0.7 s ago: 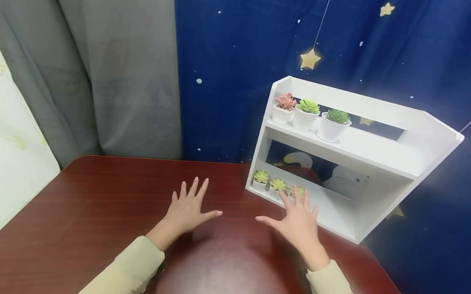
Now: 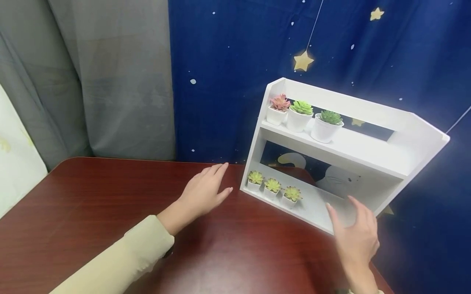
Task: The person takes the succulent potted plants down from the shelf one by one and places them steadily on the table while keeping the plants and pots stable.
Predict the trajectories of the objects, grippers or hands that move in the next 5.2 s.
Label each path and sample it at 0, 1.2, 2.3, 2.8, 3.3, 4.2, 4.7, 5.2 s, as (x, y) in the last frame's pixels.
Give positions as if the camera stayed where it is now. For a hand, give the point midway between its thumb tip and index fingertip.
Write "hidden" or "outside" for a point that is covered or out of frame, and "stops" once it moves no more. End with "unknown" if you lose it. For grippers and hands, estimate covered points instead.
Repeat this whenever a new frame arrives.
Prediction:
left hand: (225, 176) (260, 133) (274, 113) (276, 110) (275, 113) (277, 112) (277, 114) (275, 117)
right hand: (336, 202) (371, 200) (369, 203) stops

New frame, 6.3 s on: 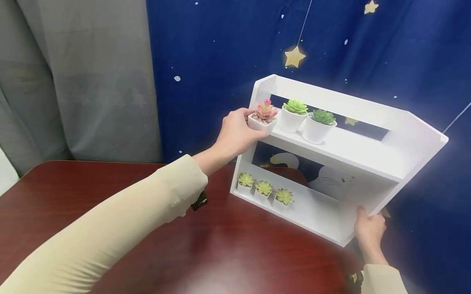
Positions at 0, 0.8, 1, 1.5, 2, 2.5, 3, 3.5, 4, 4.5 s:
pink succulent in square white pot: (263, 118) (239, 153) (232, 154) (213, 157) (196, 164) (180, 167) (174, 170) (167, 174) (163, 182) (163, 188)
left hand: (255, 122) (233, 156) (226, 158) (207, 161) (190, 168) (179, 172) (172, 175) (164, 179) (159, 186) (159, 192)

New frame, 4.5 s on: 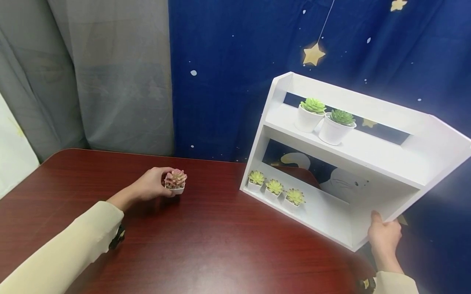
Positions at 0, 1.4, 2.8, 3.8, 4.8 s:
pink succulent in square white pot: (175, 181) (168, 188) stops
left hand: (171, 185) (163, 191) (161, 190) (164, 169) (216, 156)

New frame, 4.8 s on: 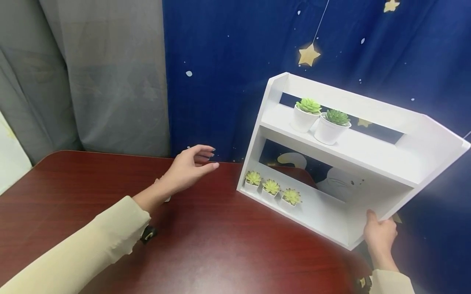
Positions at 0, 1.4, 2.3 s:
left hand: (212, 157) (287, 115) (295, 115)

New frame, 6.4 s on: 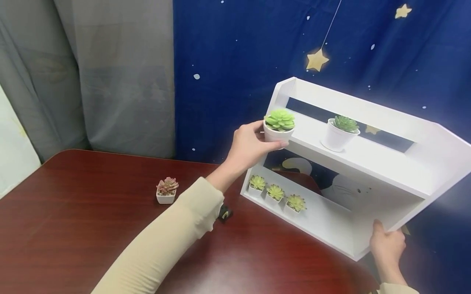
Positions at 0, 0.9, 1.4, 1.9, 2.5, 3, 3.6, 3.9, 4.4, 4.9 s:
bright green succulent in round white pot: (279, 127) (238, 155) (224, 170) (213, 179) (207, 185) (204, 189) (199, 190) stops
left hand: (275, 133) (234, 161) (220, 175) (208, 182) (200, 190) (197, 192) (191, 194) (191, 192) (193, 189) (192, 187)

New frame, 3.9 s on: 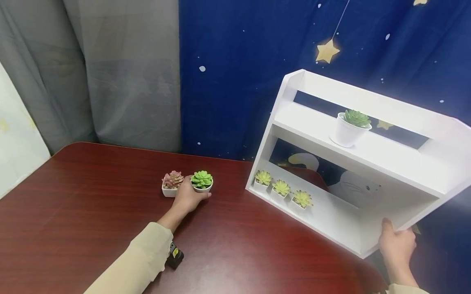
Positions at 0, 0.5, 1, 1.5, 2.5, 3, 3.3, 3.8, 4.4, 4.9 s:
left hand: (196, 186) (197, 183) (196, 181) (194, 181) (247, 170) (288, 151) (308, 143) (333, 130) (340, 122) (343, 122)

